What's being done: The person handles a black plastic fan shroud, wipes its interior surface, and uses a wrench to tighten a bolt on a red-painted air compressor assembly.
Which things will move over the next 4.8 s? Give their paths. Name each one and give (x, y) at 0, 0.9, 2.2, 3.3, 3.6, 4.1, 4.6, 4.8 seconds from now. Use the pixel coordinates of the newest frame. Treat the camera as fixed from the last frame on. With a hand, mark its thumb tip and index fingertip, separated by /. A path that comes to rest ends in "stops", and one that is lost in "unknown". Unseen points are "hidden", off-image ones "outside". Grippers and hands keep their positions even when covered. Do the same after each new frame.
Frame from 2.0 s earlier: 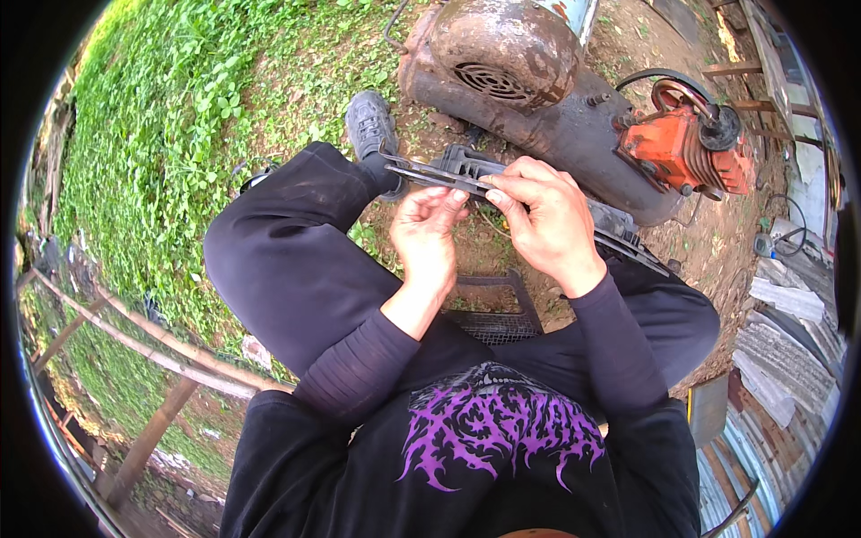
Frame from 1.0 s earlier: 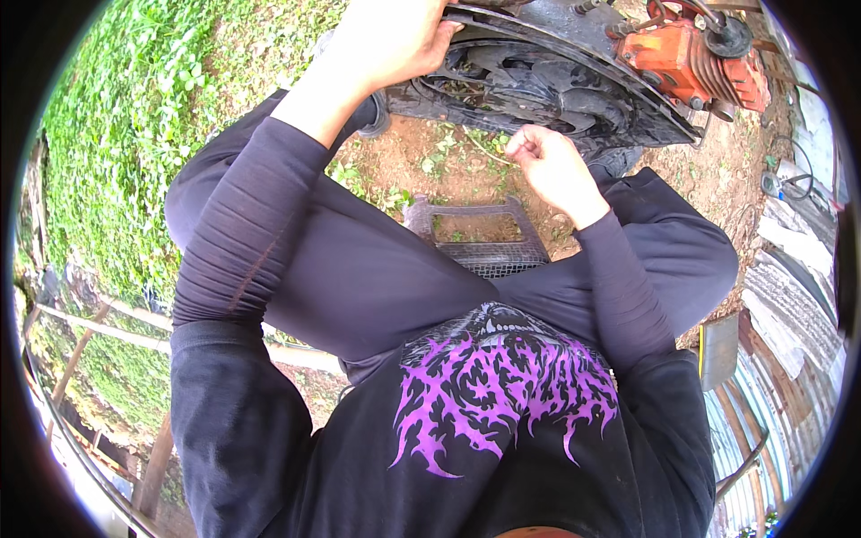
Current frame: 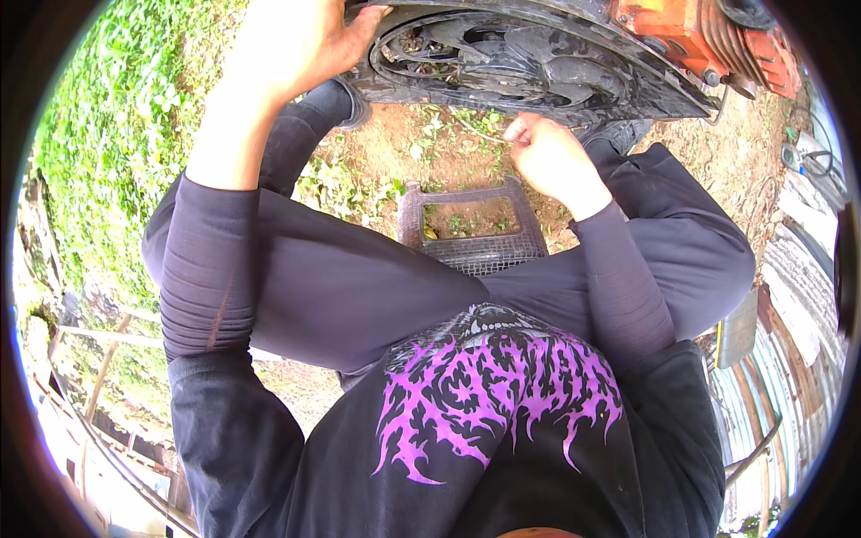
black plastic fan shroud: (511, 62) (520, 48) (550, 63) (508, 33) (510, 38) (525, 44) (514, 58) (496, 64)
thin pale yellow cord: (490, 137) (490, 137) (490, 137) (490, 137) (483, 142) (470, 180) (475, 181) (478, 177)
left hand: (372, 8)/outside (376, 9)/outside (400, 6)/outside (388, 8)/outside (380, 11)/outside (391, 9)/outside (385, 7)/outside outside
right hand: (520, 144)/(515, 137) (500, 197)/(496, 188) (488, 200)/(480, 189) (472, 167)/(484, 140) (477, 173)/(477, 146) (471, 194)/(462, 180) (470, 179)/(476, 182) (477, 176)/(479, 173)

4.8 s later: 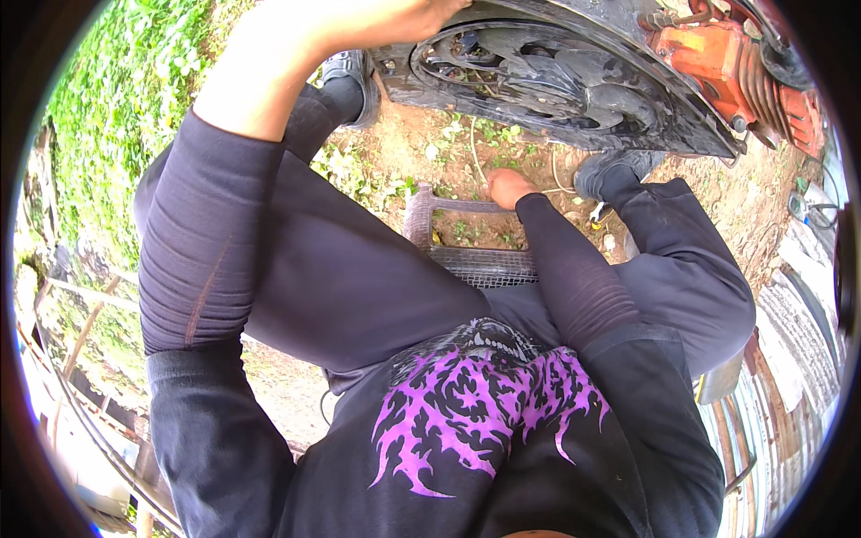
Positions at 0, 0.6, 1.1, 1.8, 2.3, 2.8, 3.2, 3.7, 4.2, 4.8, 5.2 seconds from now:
black plastic fan shroud: (545, 78) (551, 99) (548, 83) (583, 93) (576, 78) (555, 60) (584, 91) (581, 96) (589, 94) (581, 88) (589, 92)
thin pale yellow cord: (490, 186) (518, 181) stops
left hand: outside (461, 20)/(480, 2) outside (457, 19)/outside (544, 16)/outside outside (546, 12)/outside (585, 28)/(597, 1) (541, 24)/outside (508, 10)/outside (532, 15)/outside
right hand: (489, 184)/(491, 182) (513, 179)/(510, 164) (665, 149)/(654, 119) (813, 271)/(816, 243) (659, 246)/(649, 240) (588, 197)/(595, 195) (608, 207)/(616, 201) (644, 166)/(650, 156) (577, 202)/(579, 196) (578, 202)/(578, 197) (585, 204)/(583, 200)

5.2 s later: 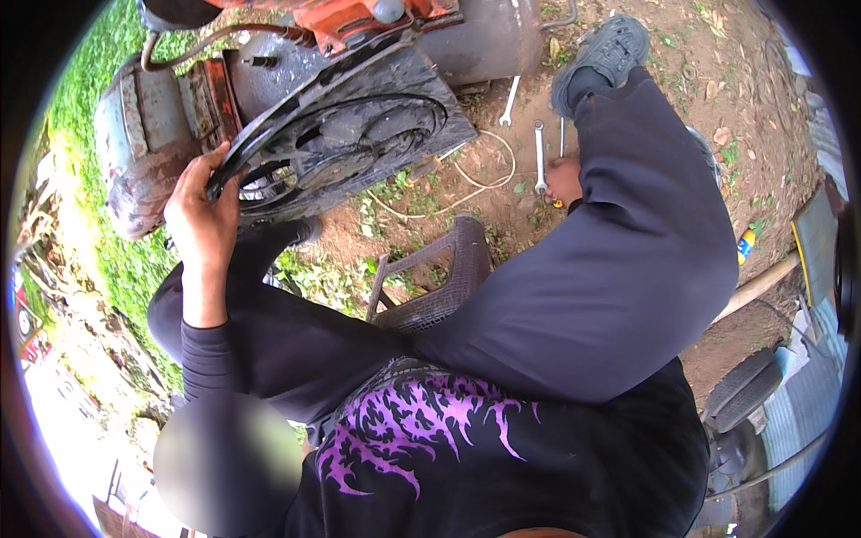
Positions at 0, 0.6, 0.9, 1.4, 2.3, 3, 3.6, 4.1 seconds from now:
black plastic fan shroud: (343, 137) (339, 140) (338, 135) (342, 130) (325, 146) (313, 208) (302, 216) (299, 209)
silver combination wrench: (510, 101) (510, 101) (510, 101) (518, 120) hidden hidden (198, 221) (221, 201)
left hand: (233, 170)/(225, 150) (238, 174)/(228, 145) (240, 172)/(230, 145) (241, 166)/(230, 138) (258, 159)/(257, 119) (324, 205)/(333, 165) (329, 211)/(354, 175) (328, 205)/(352, 165)
right hand: (555, 175)/(554, 171) (529, 137)/(513, 113) (530, 121)/(520, 110) (529, 124)/(522, 119) (549, 196)/(558, 192) unknown

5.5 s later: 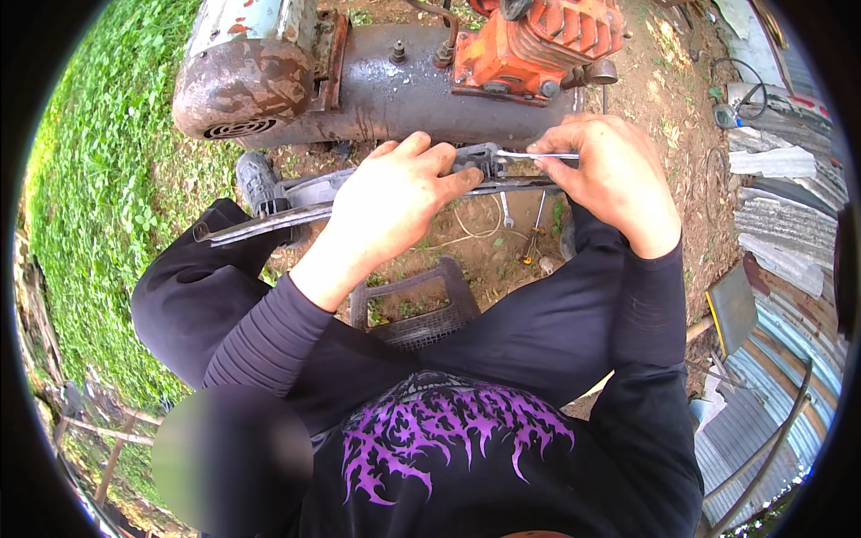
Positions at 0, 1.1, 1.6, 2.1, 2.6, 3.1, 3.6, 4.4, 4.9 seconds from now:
silver combination wrench: (545, 156) (535, 172) (535, 176) (531, 169) (532, 166) (469, 155) (559, 140) (562, 163) (540, 156)
left hand: (430, 197)/(473, 171) (432, 201)/(473, 173) (432, 206)/(473, 183) (431, 209)/(473, 182) (431, 204)/(475, 178) (437, 191)/(437, 169) (428, 190)/(433, 175) stops
right hand: (555, 157)/(551, 146) (543, 166)/(542, 165) (532, 173)/(534, 172) (548, 160)/(545, 157) (551, 160)/(551, 154) (475, 165)/(464, 151) (585, 125)/(576, 117) (592, 161)/(584, 157) (557, 159)/(545, 144)

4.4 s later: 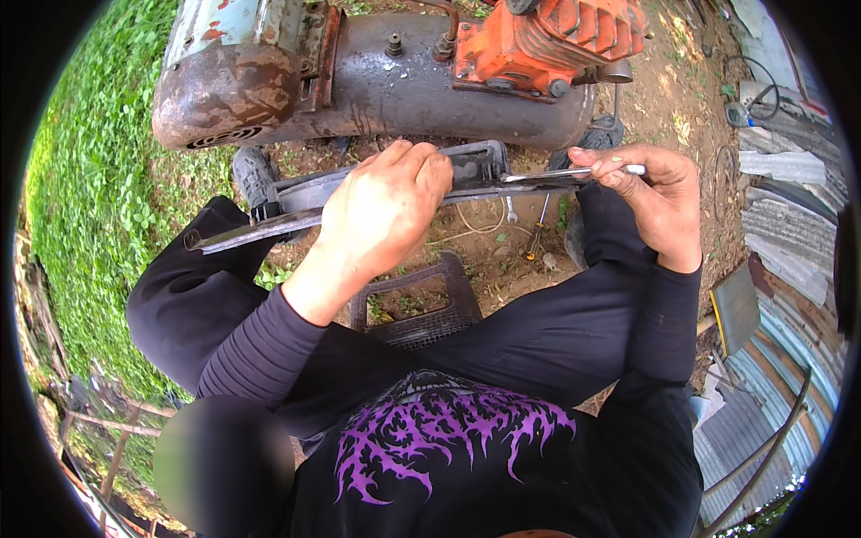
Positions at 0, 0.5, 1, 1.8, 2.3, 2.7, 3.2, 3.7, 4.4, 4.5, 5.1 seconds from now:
silver combination wrench: (570, 172) (548, 167) (517, 146) (467, 153) (582, 147) (570, 175) (564, 180) (478, 222) (415, 206) (401, 193) (563, 125)
left hand: (427, 195)/(432, 183) (418, 200)/(431, 182) (424, 200)/(431, 184) (418, 203)/(420, 188) (421, 211)/(427, 191) (421, 210)/(424, 189) (423, 198)/(423, 187) (425, 197)/(422, 187) (395, 191)/(387, 182) (369, 191)/(359, 184) (366, 201)/(360, 194)
right hand: (603, 172)/(595, 168) (566, 170)/(553, 153) (523, 152)/(517, 142) (478, 163)/(482, 150) (604, 142)/(617, 134) (605, 173)/(625, 174) (594, 179)/(620, 185) (507, 212)/(479, 202) (442, 208)/(430, 197) (430, 196)/(417, 188) (601, 116)/(605, 98)

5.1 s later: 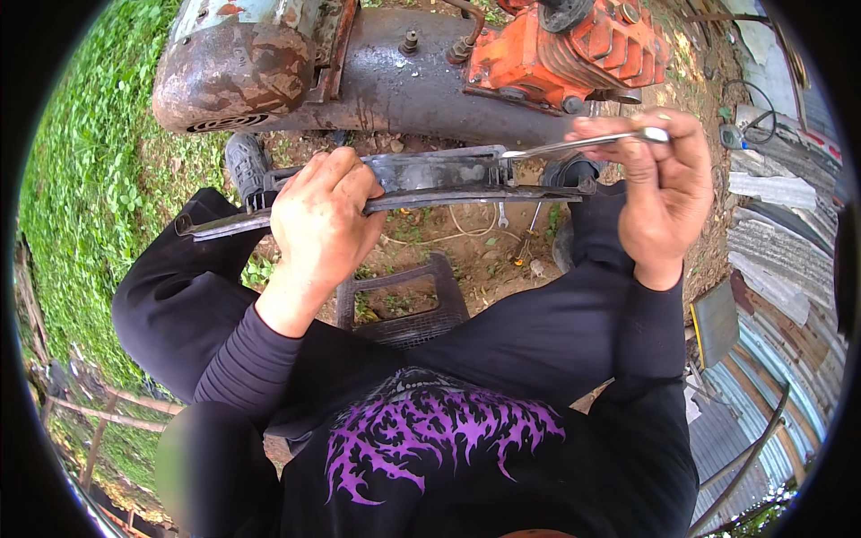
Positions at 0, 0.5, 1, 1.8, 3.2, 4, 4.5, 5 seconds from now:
silver combination wrench: (581, 144) (576, 180) (522, 200) (580, 145) (544, 144) (568, 105) (565, 157) (565, 171)
left hand: (369, 201)/(364, 193) (368, 201)/(365, 194) (367, 198)/(365, 192) (371, 196)/(368, 190) (365, 193)/(364, 187) (370, 200)/(369, 194) (379, 201)/(365, 202) (445, 205)/(442, 177)
right hand: (618, 140)/(625, 123) (621, 179)/(634, 177) (538, 201)/(524, 191) (622, 126)/(631, 111) (559, 127)/(561, 113) (594, 77)/(589, 62) (609, 142)/(608, 129) (603, 175)/(610, 160)

